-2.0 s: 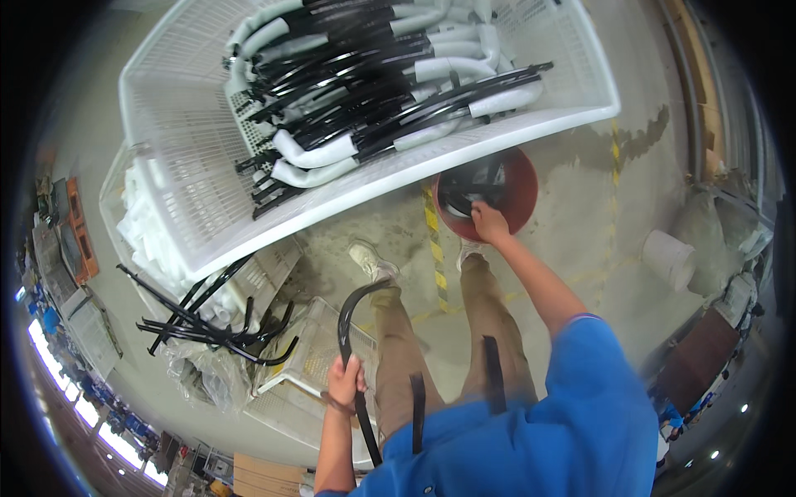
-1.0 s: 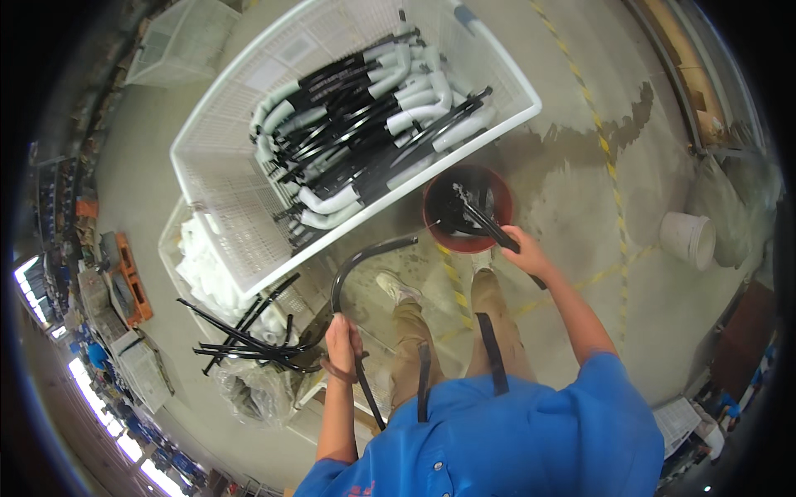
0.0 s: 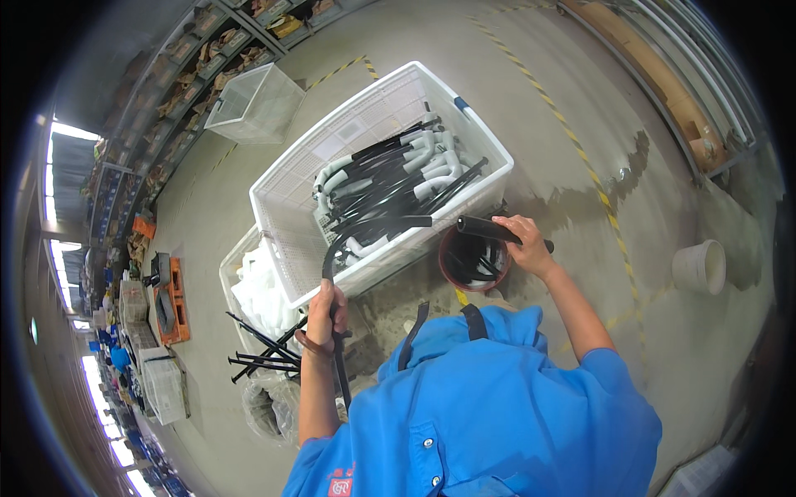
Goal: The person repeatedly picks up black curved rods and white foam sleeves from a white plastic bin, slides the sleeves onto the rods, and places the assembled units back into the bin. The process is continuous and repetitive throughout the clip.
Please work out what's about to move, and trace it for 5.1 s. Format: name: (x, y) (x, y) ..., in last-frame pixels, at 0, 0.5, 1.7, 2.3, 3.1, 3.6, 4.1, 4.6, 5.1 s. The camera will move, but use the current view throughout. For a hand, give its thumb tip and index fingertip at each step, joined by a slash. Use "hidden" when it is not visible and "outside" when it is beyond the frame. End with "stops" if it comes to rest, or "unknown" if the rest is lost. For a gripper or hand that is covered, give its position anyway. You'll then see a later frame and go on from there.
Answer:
black curved metal rod: (327, 280) (343, 297) (297, 352) (241, 375) (228, 381) (268, 385) (241, 382) (228, 377) (223, 373)
black foam grip tube: (502, 232) (460, 239) (358, 249) (266, 323) (261, 352) (283, 379) (257, 378) (247, 350) (261, 354)
white foam sleeve: hidden hidden hidden hidden hidden (276, 293) (274, 284) (259, 301) (234, 305)
left hand: (325, 281)/(340, 303) (347, 299)/(363, 320) (359, 341)/(361, 335) (287, 362)/(291, 364) (264, 360)/(270, 365) (297, 386)/(299, 388) (274, 387)/(275, 388) (271, 370)/(275, 375) (273, 356)/(276, 361)
right hand: (512, 242)/(497, 221) (462, 251)/(452, 223) (374, 259)/(368, 245) (261, 312)/(258, 311) (263, 349)/(259, 348) (276, 298)/(270, 296) (271, 270)/(264, 275) (258, 297)/(246, 295) (227, 312)/(220, 316)

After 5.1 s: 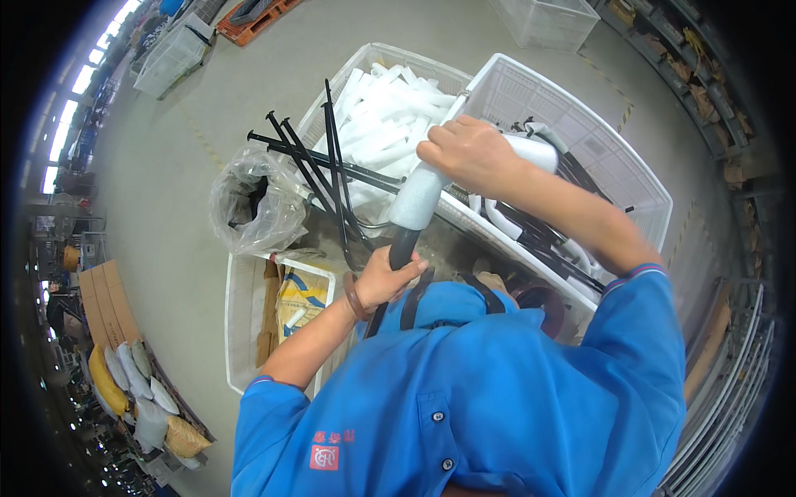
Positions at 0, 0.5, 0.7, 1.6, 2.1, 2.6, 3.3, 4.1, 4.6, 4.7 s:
black curved metal rod: (399, 257) (450, 252) (463, 246) (541, 240) stops
black foam grip tube: (407, 236) hidden hidden (550, 219) hidden hidden hidden hidden hidden hidden
white foam sleeve: (448, 155) (518, 176) (547, 175) (500, 182) (496, 216) stops
black curved metal rod: (340, 162) (340, 162) (340, 162) (340, 162) (340, 162) (342, 163) (345, 157) (442, 315) (394, 327) (393, 326)
left hand: (425, 264)/(416, 266) (500, 262)/(486, 265) (511, 257)/(502, 251) (457, 251)/(453, 253) (361, 366)/(361, 370) (367, 384)/(372, 385) (341, 356)/(344, 356) (445, 323)/(435, 323) (407, 330)/(401, 340) (407, 328)/(400, 338)
right hand: (449, 162)/(437, 154) (570, 177)/(558, 151) (526, 208)/(523, 200) (574, 246)/(582, 246) (521, 244)/(518, 238) (361, 216)/(366, 206) (367, 225)/(374, 220) (507, 307)/(503, 305) (494, 319)/(493, 311) (492, 316)/(493, 309)

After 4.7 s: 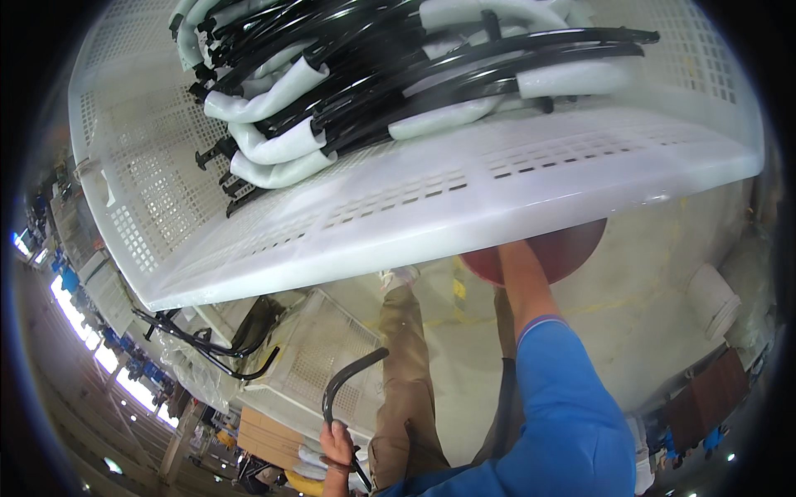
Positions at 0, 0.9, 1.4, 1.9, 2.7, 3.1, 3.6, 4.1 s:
black curved metal rod: (328, 419) outside outside outside outside hidden hidden hidden
black foam grip tube: hidden (664, 471) (684, 439) hidden hidden hidden hidden hidden
left hand: (334, 422)/(343, 429) outside unknown
right hand: (486, 212)/(480, 198) (641, 479)/(680, 467) (667, 436)/(693, 449) unknown

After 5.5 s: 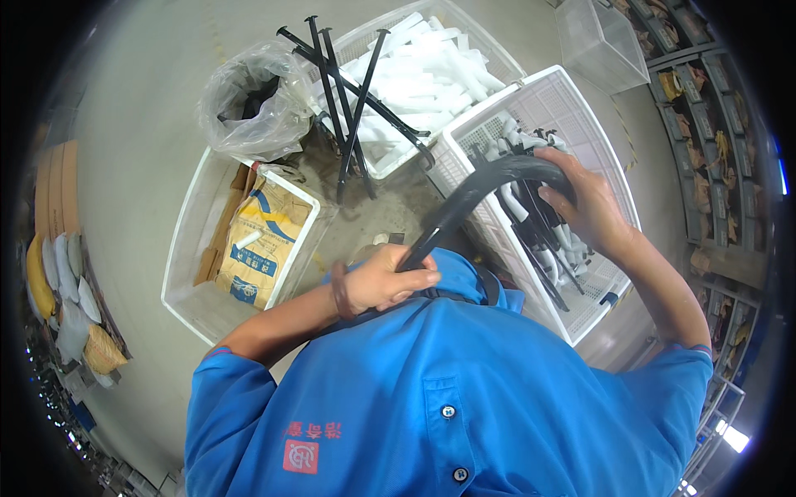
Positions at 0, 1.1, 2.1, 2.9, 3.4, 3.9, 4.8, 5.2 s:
black curved metal rod: (410, 258) (422, 269) (394, 267) (408, 216) (368, 167) (356, 138) (339, 150) (382, 193)
black foam grip tube: (498, 171) (490, 202) (440, 199) (446, 166) (373, 122) (359, 95) (393, 69) (446, 115)
white foam sleeve: hidden hidden hidden hidden hidden (435, 114) (522, 175) (534, 198)
left hand: (436, 274)/(431, 275) (447, 282)/(439, 284) (419, 278)/(407, 275) (433, 218)/(426, 226) (360, 157)/(384, 172) (343, 131)/(371, 132) (320, 143)/(353, 166) (373, 188)/(394, 216)
right hand: (544, 187)/(537, 145) (465, 229)/(463, 221) (472, 175)/(461, 165) (438, 170)/(435, 165) (410, 96)/(405, 85) (419, 107)/(418, 101) (507, 170)/(530, 160) (525, 189)/(549, 179)

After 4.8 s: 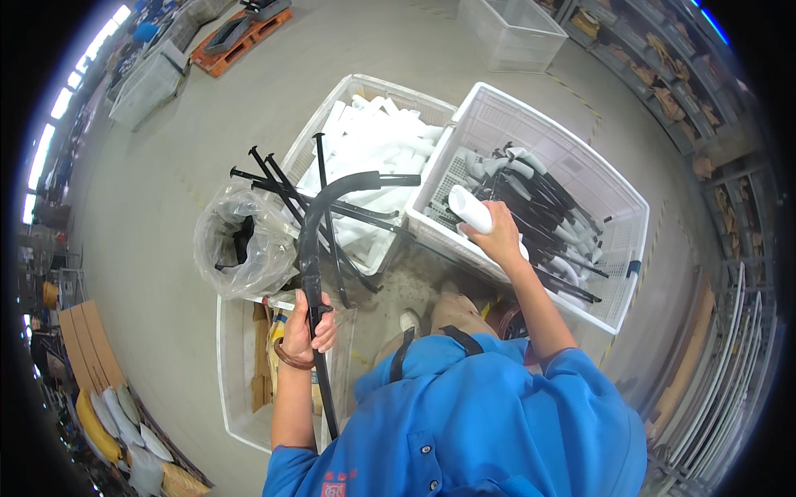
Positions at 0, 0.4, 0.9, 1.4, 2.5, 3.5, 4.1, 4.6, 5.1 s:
black curved metal rod: (312, 288) (345, 301) (430, 322) (440, 325) (491, 134) (533, 271) stops
black foam grip tube: (320, 203) (377, 225) (475, 299) (480, 318) hidden hidden hidden hidden hidden
white foam sleeve: (485, 220) (497, 229) (487, 232) (482, 219) (451, 37) (484, 247) stops
black curved metal rod: (327, 211) (327, 211) (327, 211) (327, 211) (327, 211) (327, 211) (360, 196) (414, 370) (417, 371)
left hand: (294, 291)/(327, 300) (347, 315)/(376, 326) (462, 328)/(473, 344) (496, 359)/(486, 350) (578, 111)/(561, 93) (412, 365)/(410, 365) (381, 396)/(378, 395) (494, 374)/(485, 369) (437, 369)/(432, 380)
right hand: (464, 228)/(481, 207) (488, 238)/(505, 216) (497, 260)/(486, 247) (545, 251)/(537, 231) (516, 173)/(516, 164) (415, 259)/(412, 256) (376, 263)/(386, 267) (493, 378)/(495, 365) (507, 339)/(503, 343)

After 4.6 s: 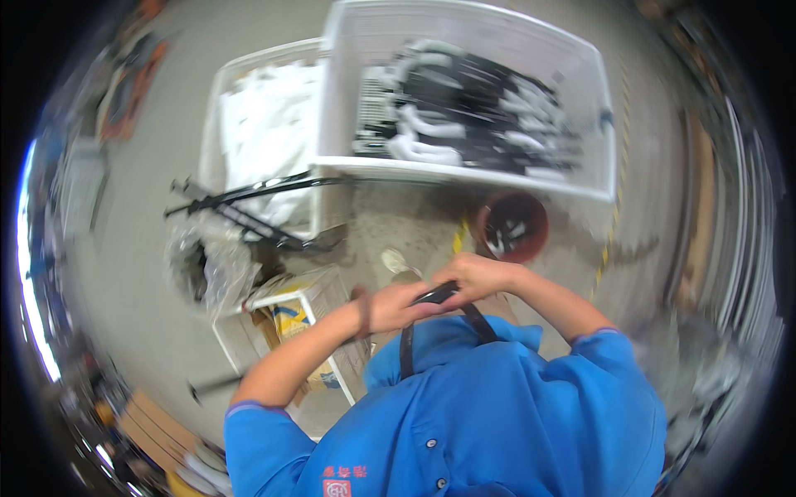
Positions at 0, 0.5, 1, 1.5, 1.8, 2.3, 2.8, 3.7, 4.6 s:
black curved metal rod: (361, 326) (426, 293) (379, 319) (452, 252) (535, 229) (587, 268) (580, 304) (553, 335) (568, 359)
black foam grip tube: hidden hidden hidden (523, 263) (571, 242) (598, 263) (617, 268) (615, 276) (616, 288)
left hand: (436, 307)/(429, 302) (415, 304)/(415, 317) (381, 318)/(383, 331) (423, 260)/(426, 282) (480, 216)/(476, 250) (527, 236)/(512, 272) (509, 270)/(503, 304) (478, 303)/(487, 332) (498, 324)/(496, 349)
right hand: (441, 310)/(442, 292) (495, 239)/(493, 244) (485, 231)/(481, 235) (526, 247)/(521, 239) (571, 256)/(575, 239) (590, 263)/(598, 244) (600, 269)/(611, 243) (610, 280)/(591, 274) (614, 301)/(600, 286)

